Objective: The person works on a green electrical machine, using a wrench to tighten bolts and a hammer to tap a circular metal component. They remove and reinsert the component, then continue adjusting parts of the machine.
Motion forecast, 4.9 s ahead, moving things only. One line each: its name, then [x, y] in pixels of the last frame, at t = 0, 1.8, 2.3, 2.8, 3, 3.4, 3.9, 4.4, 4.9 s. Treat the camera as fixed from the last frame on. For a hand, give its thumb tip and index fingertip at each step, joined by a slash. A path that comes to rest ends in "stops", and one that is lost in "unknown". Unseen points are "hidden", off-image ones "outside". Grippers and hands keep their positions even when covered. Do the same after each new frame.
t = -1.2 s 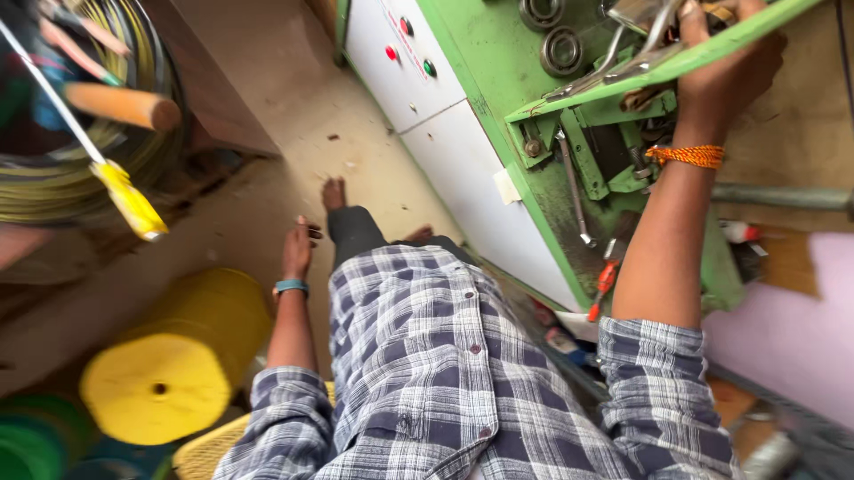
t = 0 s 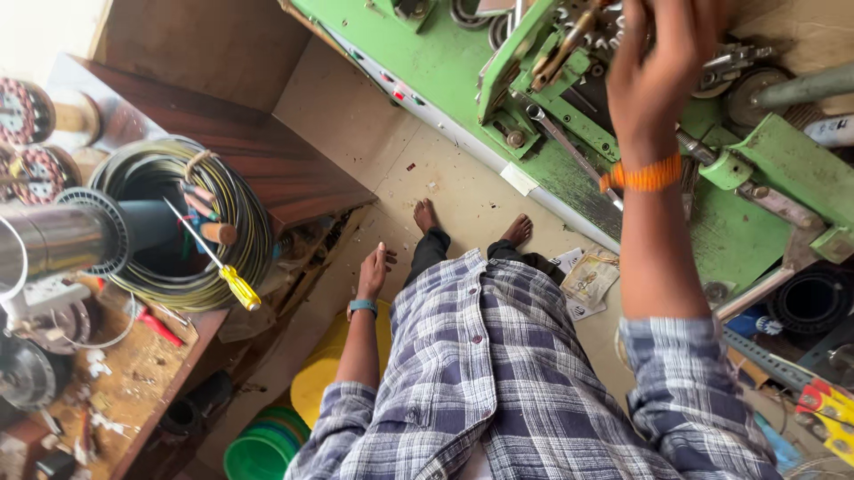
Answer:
silver ring wrench: [575, 156] [575, 156] [575, 156] [575, 156] [575, 265] [605, 261] [632, 232] [540, 176] [538, 224]
green curved winding arm plate: [518, 47] [518, 47] [518, 47] [518, 47] [518, 47] [518, 47] [518, 47] [581, 134] [588, 101]
left hand: [382, 241]/[394, 253] [436, 187]/[449, 201] [565, 278]/[562, 278] [524, 254]/[516, 258] [489, 260]/[482, 264] [518, 279]/[511, 278] [513, 118]/[525, 114] [556, 53]/[576, 79] [539, 139]/[557, 126]

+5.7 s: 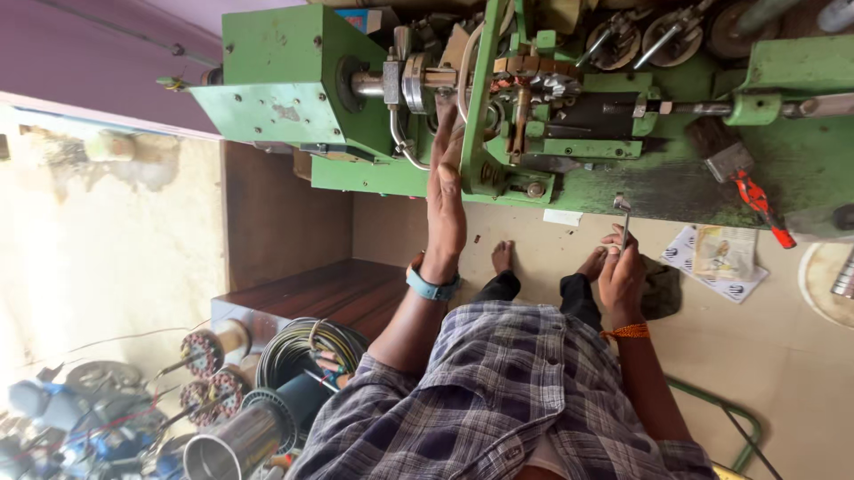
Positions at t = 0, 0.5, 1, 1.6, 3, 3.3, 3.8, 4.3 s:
silver ring wrench: [626, 229] [592, 251] [569, 232] [508, 200] [609, 201] [595, 194] [594, 191] [587, 218]
green curved winding arm plate: [483, 80] [535, 87] [514, 117] [502, 137] [569, 124] [585, 127] [588, 123] [604, 104]
left hand: [442, 173]/[472, 129] [457, 132]/[478, 164] [465, 139]/[488, 167] [461, 140]/[497, 152] [536, 111]/[588, 126] [566, 121]/[602, 138] [568, 121]/[605, 142] [586, 118]/[601, 87]
right hand: [618, 246]/[616, 230] [603, 255]/[588, 257] [581, 236]/[559, 239] [521, 206]/[506, 213] [627, 196]/[594, 223] [610, 186]/[577, 212] [612, 193]/[591, 215] [612, 189]/[581, 224]

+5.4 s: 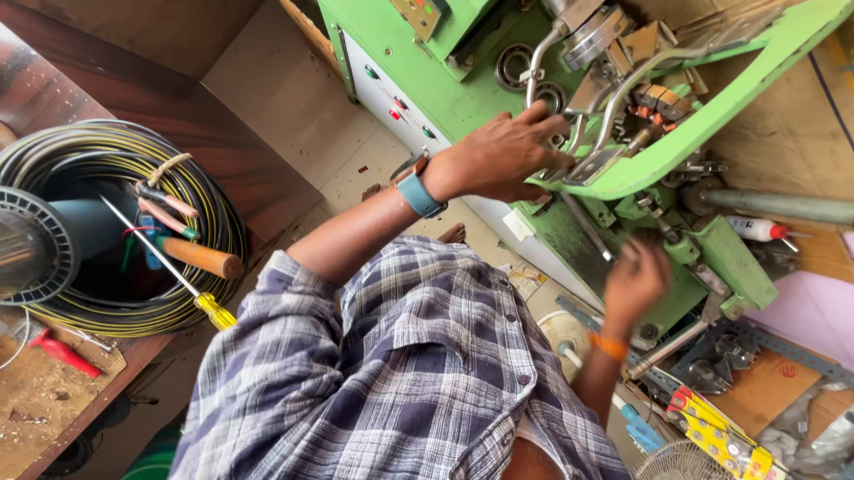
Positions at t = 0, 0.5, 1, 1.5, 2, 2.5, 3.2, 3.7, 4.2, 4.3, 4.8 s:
round metal stator with shaft and copper coils: [657, 112] [657, 112] [657, 112] [657, 112] [653, 113] [681, 139] [678, 137] [673, 123] [622, 127] [625, 120] [650, 147]
green curved winding arm plate: [714, 113] [802, 131] [752, 133] [729, 121] [674, 50] [681, 51] stops
chrome lever handle: [667, 348] [725, 356] [763, 341] [780, 359] stops
left hand: [542, 206]/[569, 168] [548, 183]/[589, 153] [520, 183]/[565, 139] [530, 175]/[574, 136] [521, 156]/[558, 118] [515, 89]/[535, 94] [632, 137]/[631, 84] [605, 129]/[614, 111] [367, 101]/[383, 106] [373, 119]/[389, 121] [394, 169]/[405, 174]
right hand: [631, 250]/[632, 241] [707, 354]/[705, 354] [741, 322]/[732, 324] [797, 284]/[791, 287] [655, 98]/[670, 72] [701, 141]/[723, 109] [701, 126]/[706, 102] [694, 133]/[714, 104] [619, 136]/[641, 105] [645, 132]/[643, 97] [637, 134]/[634, 105]

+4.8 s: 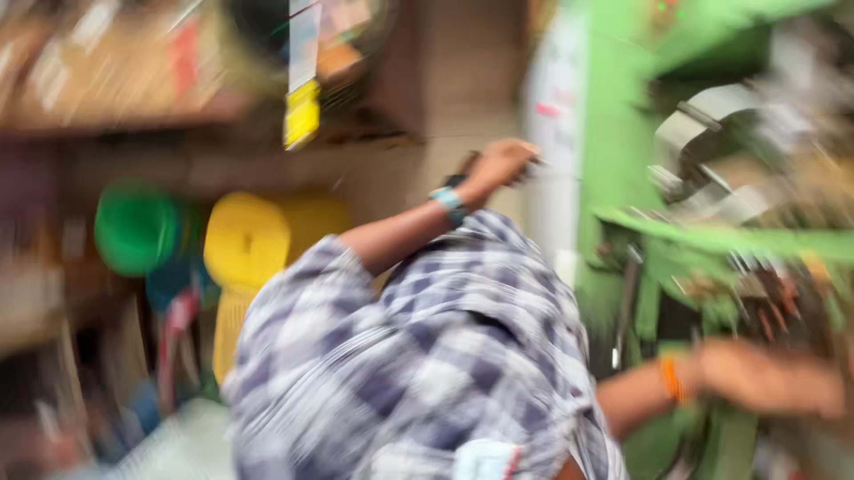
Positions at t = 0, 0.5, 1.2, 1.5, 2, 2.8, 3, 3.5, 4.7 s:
blue-headed hammer with wooden handle: [358, 71] [358, 71] [381, 119] [376, 129] [446, 302] outside outside outside hidden
round metal stator with shaft and copper coils: [774, 296] hidden hidden hidden hidden hidden hidden hidden outside
yellow-handled screwdriver: [303, 83] [303, 83] [262, 139] [239, 137] [290, 123] [357, 188] stops
left hand: [534, 151]/[537, 162] [389, 243]/[388, 238] [332, 176]/[342, 165] [314, 180]/[329, 171] [295, 167]/[318, 164] outside/[664, 459] [676, 473]/[685, 443] [618, 455]/[630, 450] [553, 330]/[557, 325]

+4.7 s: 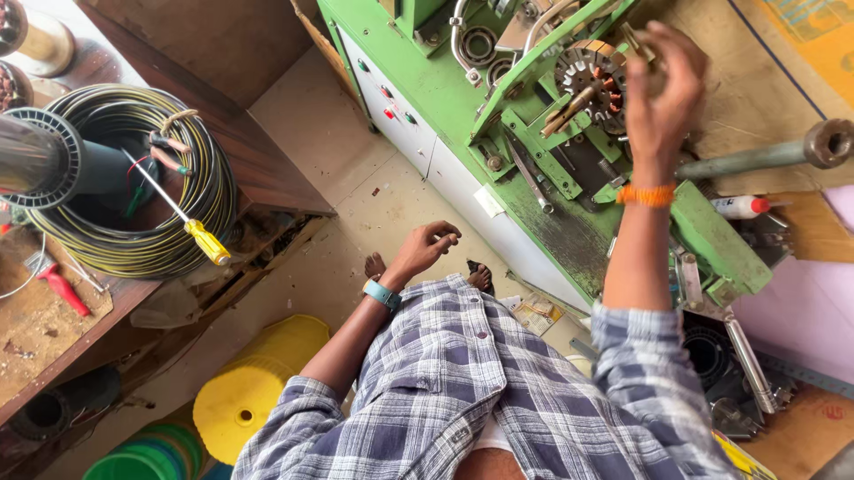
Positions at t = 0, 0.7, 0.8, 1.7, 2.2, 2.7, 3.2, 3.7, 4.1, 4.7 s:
round metal stator with shaft and copper coils: [594, 85] [628, 101] [639, 100] [608, 210] [603, 211] [597, 216] [591, 219] [579, 213] [555, 226] [540, 231]
left hand: [453, 238]/[457, 236] [501, 243]/[509, 241] [527, 232]/[533, 228] [544, 173]/[564, 163] [544, 232]/[551, 194] [562, 223]/[567, 221] [556, 221]/[553, 218] [533, 252]/[534, 248] [551, 210]/[537, 209] [556, 180]/[558, 182]
right hand: [631, 73]/[639, 53] [651, 98]/[663, 74] [652, 103]/[675, 79] [654, 224]/[643, 207] [651, 222]/[637, 206] [631, 223]/[625, 204] [623, 228]/[614, 208] [614, 220]/[603, 207] [583, 228]/[580, 212] [581, 220]/[564, 219]

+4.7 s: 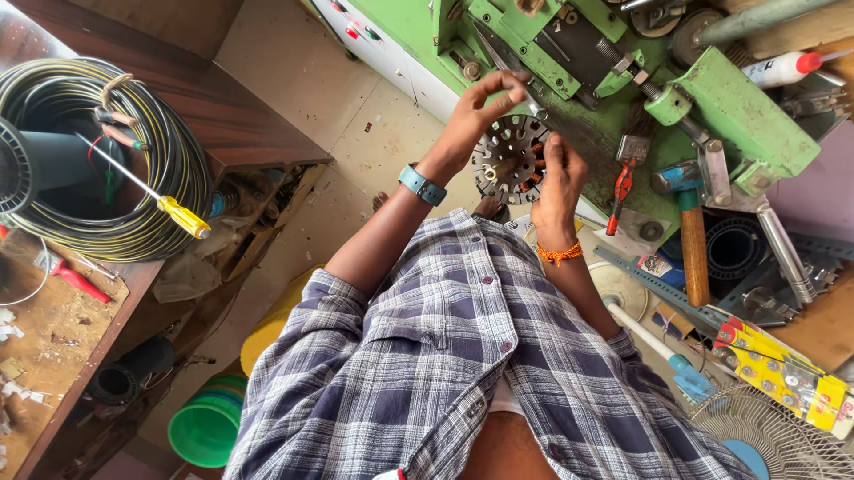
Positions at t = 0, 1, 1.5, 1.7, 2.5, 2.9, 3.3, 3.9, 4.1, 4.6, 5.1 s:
blue-headed hammer with wooden handle: [693, 233] [693, 233] [693, 233] [693, 233] [693, 233] [700, 214] [708, 219] [596, 216] [580, 203] [562, 173] [569, 162]
round metal stator with shaft and copper coils: [514, 160] [538, 142] [515, 146] [502, 147] [507, 165] [504, 164] [503, 161] [509, 163] [518, 163] [515, 165] [522, 169]
left hand: [516, 98]/[521, 99] [489, 123]/[493, 137] [494, 124]/[484, 138] [489, 130]/[471, 138] [498, 146]/[480, 140] [497, 148]/[483, 140] [494, 145]/[480, 137] [503, 144]/[491, 137] [510, 147]/[498, 139] stops
right hand: [558, 136]/[541, 139] [590, 143]/[568, 146] [568, 130]/[546, 131] [555, 131]/[541, 121] [694, 196]/[699, 186] [680, 229]/[711, 212] [686, 216]/[721, 211] [597, 210]/[600, 221] [585, 201]/[586, 213] [570, 173]/[580, 172] [578, 173]/[590, 161]

